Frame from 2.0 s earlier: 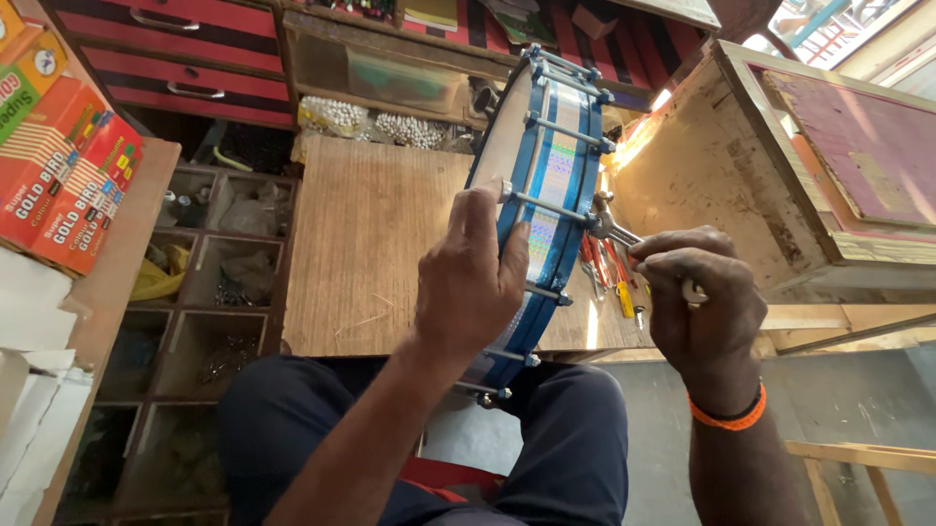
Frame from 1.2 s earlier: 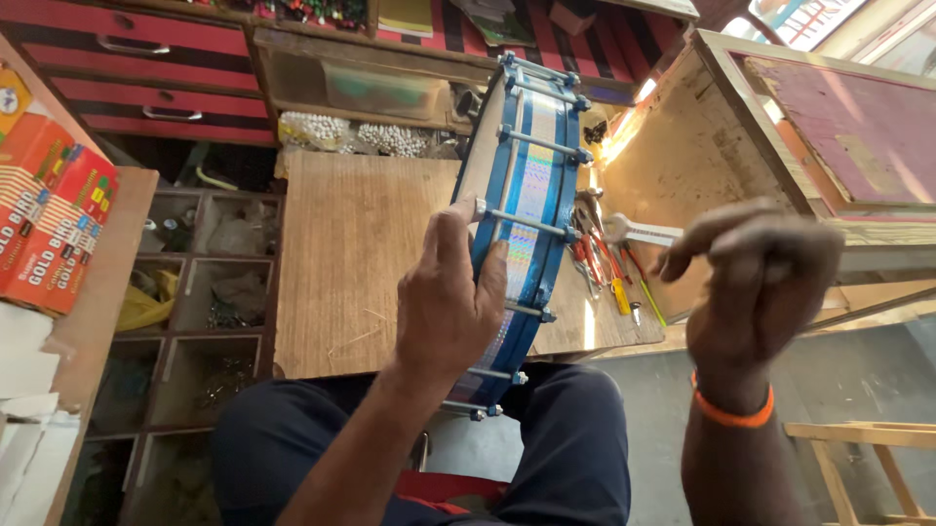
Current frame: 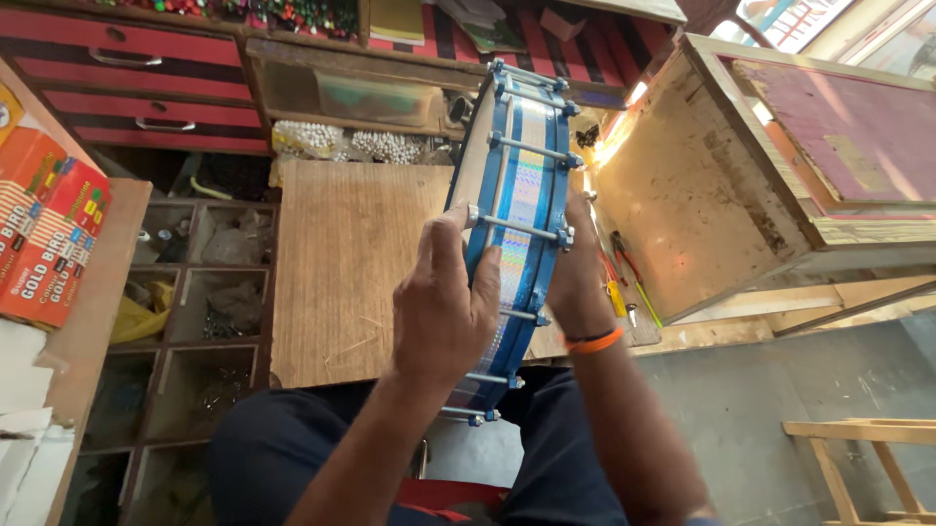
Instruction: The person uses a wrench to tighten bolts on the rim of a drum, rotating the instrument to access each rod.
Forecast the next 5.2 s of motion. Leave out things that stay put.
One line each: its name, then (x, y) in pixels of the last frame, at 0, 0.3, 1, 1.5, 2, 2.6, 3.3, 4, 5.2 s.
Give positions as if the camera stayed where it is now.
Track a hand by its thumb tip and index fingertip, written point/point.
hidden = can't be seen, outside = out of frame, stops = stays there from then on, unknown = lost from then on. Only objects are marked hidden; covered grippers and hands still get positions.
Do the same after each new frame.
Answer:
blue snare drum with holographic band: (513, 237) (525, 248) (527, 252) (522, 249) (516, 257) (518, 243) (515, 233) (511, 254) (510, 245)
silver open-ended wrench: (577, 282) (564, 289) (582, 306) (619, 287) (604, 183) (644, 294) (598, 275) (648, 278) (664, 194)
left hand: (495, 249)/(464, 208) (505, 253)/(477, 214) (511, 253)/(482, 217) (503, 256)/(474, 216) (501, 252)/(471, 211) (501, 253)/(469, 211) (501, 251)/(471, 212) (498, 261)/(466, 222) (505, 252)/(472, 211)
right hand: (562, 189)/(532, 179) (552, 317)/(529, 311) (563, 358)/(590, 325) (604, 336)/(635, 302) (634, 122)/(616, 142) (655, 310)/(666, 321) (583, 308)/(587, 312) (696, 297)/(708, 295) (710, 157)/(717, 138)

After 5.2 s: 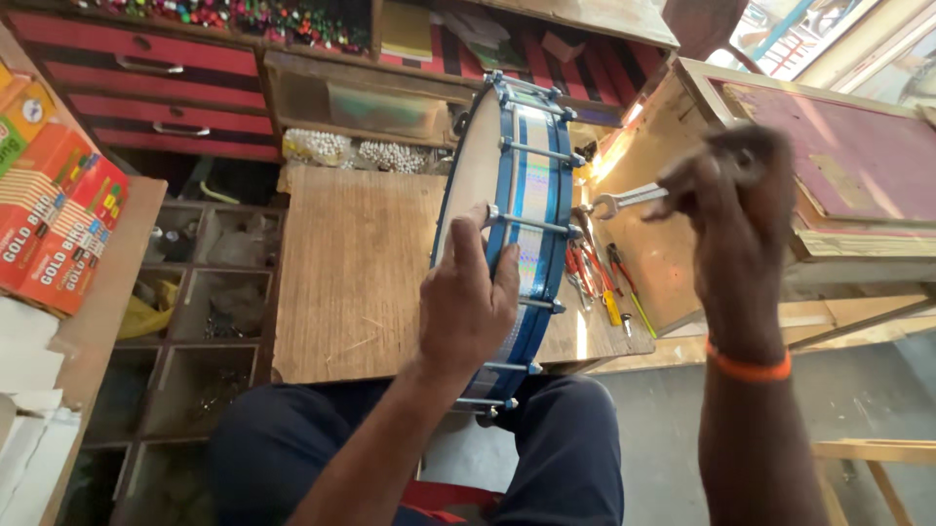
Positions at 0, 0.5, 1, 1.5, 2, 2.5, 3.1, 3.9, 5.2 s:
blue snare drum with holographic band: (516, 241) (519, 237) (516, 227) (528, 249) (521, 259) (535, 244) (533, 247) (522, 233) (520, 229)
silver open-ended wrench: (658, 191) (609, 267) (594, 261) (608, 188) (554, 435) (537, 430) (537, 432) (601, 296) (630, 308)
left hand: (512, 247)/(481, 209) (512, 251)/(479, 213) (511, 250)/(483, 210) (523, 253)/(493, 214) (483, 231)/(487, 229) (490, 299)/(494, 281) (525, 304)/(497, 279) (515, 269)/(486, 252) (506, 267)/(473, 247)
right hand: (699, 157)/(705, 141) (614, 296)/(627, 300) (597, 304)/(600, 296) (633, 111)/(612, 138) (557, 398)/(540, 386) (534, 406)/(526, 388) (529, 406)/(528, 380) (606, 315)/(611, 322) (649, 331)/(661, 335)

